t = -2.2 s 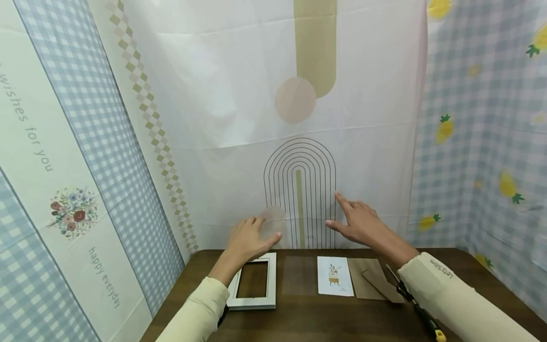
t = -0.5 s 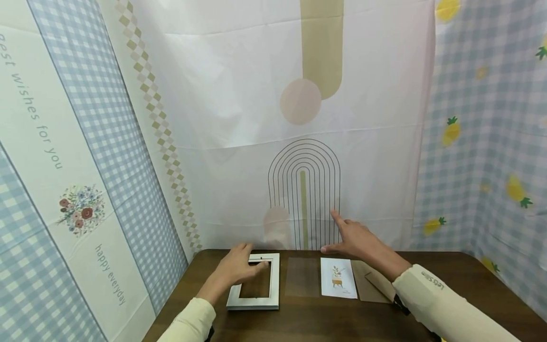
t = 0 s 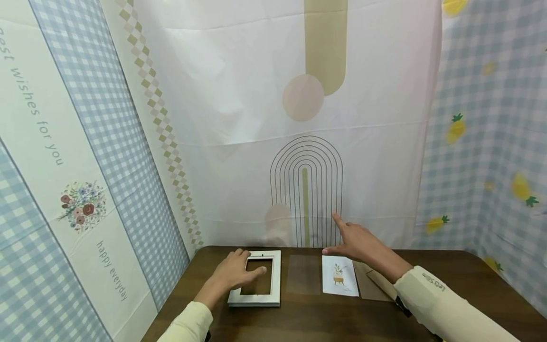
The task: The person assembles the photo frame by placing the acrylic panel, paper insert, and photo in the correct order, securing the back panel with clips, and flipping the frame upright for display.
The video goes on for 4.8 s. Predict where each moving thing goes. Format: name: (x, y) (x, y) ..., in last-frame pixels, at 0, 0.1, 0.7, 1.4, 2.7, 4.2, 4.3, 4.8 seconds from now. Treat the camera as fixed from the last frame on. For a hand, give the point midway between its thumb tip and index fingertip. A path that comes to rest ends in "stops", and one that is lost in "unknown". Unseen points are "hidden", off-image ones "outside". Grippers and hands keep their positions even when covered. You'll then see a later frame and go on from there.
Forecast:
left hand: (259, 261) (257, 262) (245, 265) (238, 269) stops
right hand: (330, 232) (329, 232) (326, 238) (324, 245) (324, 253) (324, 268) (321, 267) (314, 266)

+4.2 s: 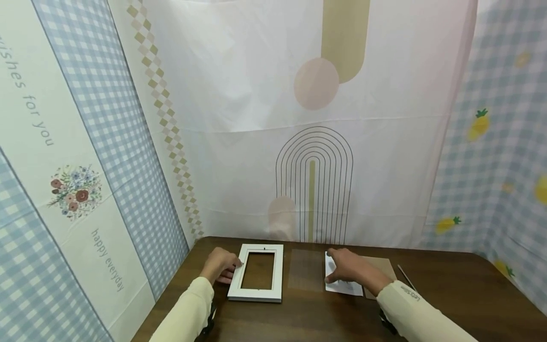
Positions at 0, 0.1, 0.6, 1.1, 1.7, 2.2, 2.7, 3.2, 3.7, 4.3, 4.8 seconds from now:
right hand: (328, 266) (325, 265) (317, 264) (317, 263) (317, 264) (317, 262) stops

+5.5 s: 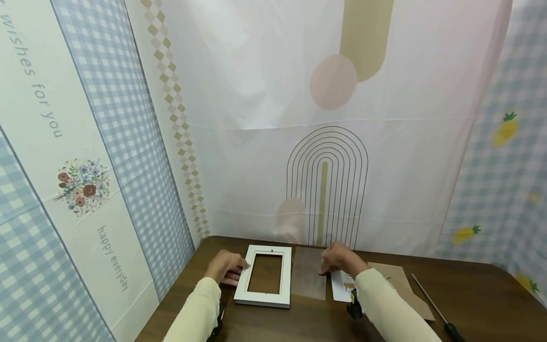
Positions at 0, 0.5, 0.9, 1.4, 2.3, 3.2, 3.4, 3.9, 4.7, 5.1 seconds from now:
clear acrylic panel: (310, 273) (310, 272) (312, 269) (312, 266) (308, 267) (296, 267) (293, 268) (289, 270) (283, 272) (284, 273)
right hand: (323, 266) (320, 261) (321, 256) (322, 250) (317, 248) (307, 250) (305, 252) (300, 256) (296, 259) (296, 261)

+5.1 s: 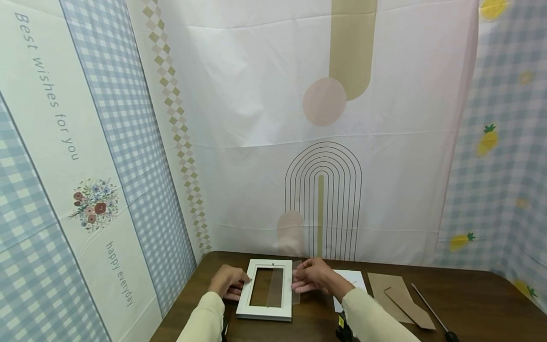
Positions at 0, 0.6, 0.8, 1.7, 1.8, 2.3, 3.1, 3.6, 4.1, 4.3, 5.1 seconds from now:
clear acrylic panel: (285, 284) (283, 285) (279, 285) (276, 287) (275, 287) (272, 287) (268, 288) stops
right hand: (297, 272) (295, 274) (293, 277) (292, 282) (291, 281) (289, 281) (288, 281) (287, 282) (286, 283) (286, 283) (287, 278)

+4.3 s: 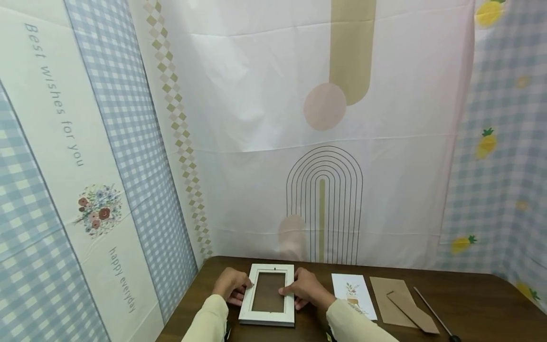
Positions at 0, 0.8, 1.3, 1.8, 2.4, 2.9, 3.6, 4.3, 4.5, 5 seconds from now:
white photo frame: (269, 293) (269, 289) (278, 288) (288, 287) (298, 289) (304, 291) stops
clear acrylic panel: (269, 293) (269, 289) (278, 288) (288, 287) (298, 289) (304, 291) stops
left hand: (249, 286) (249, 283) (256, 282) (267, 282) (277, 283) (283, 285) stops
right hand: (288, 287) (289, 282) (295, 280) (307, 280) (317, 283) (323, 286) (326, 288) (332, 279) (341, 282) (342, 297)

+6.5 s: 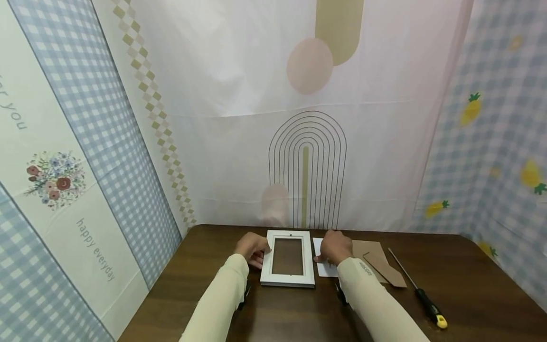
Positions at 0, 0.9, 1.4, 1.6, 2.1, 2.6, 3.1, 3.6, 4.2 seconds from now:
white card with plant picture: (327, 265) (333, 260) (338, 258) (339, 257) (341, 256) (343, 257) (340, 248) (341, 246) (341, 252)
right hand: (325, 254) (328, 254) (335, 250) (336, 251) (335, 245) (336, 246) (337, 244) (340, 242) (337, 236)

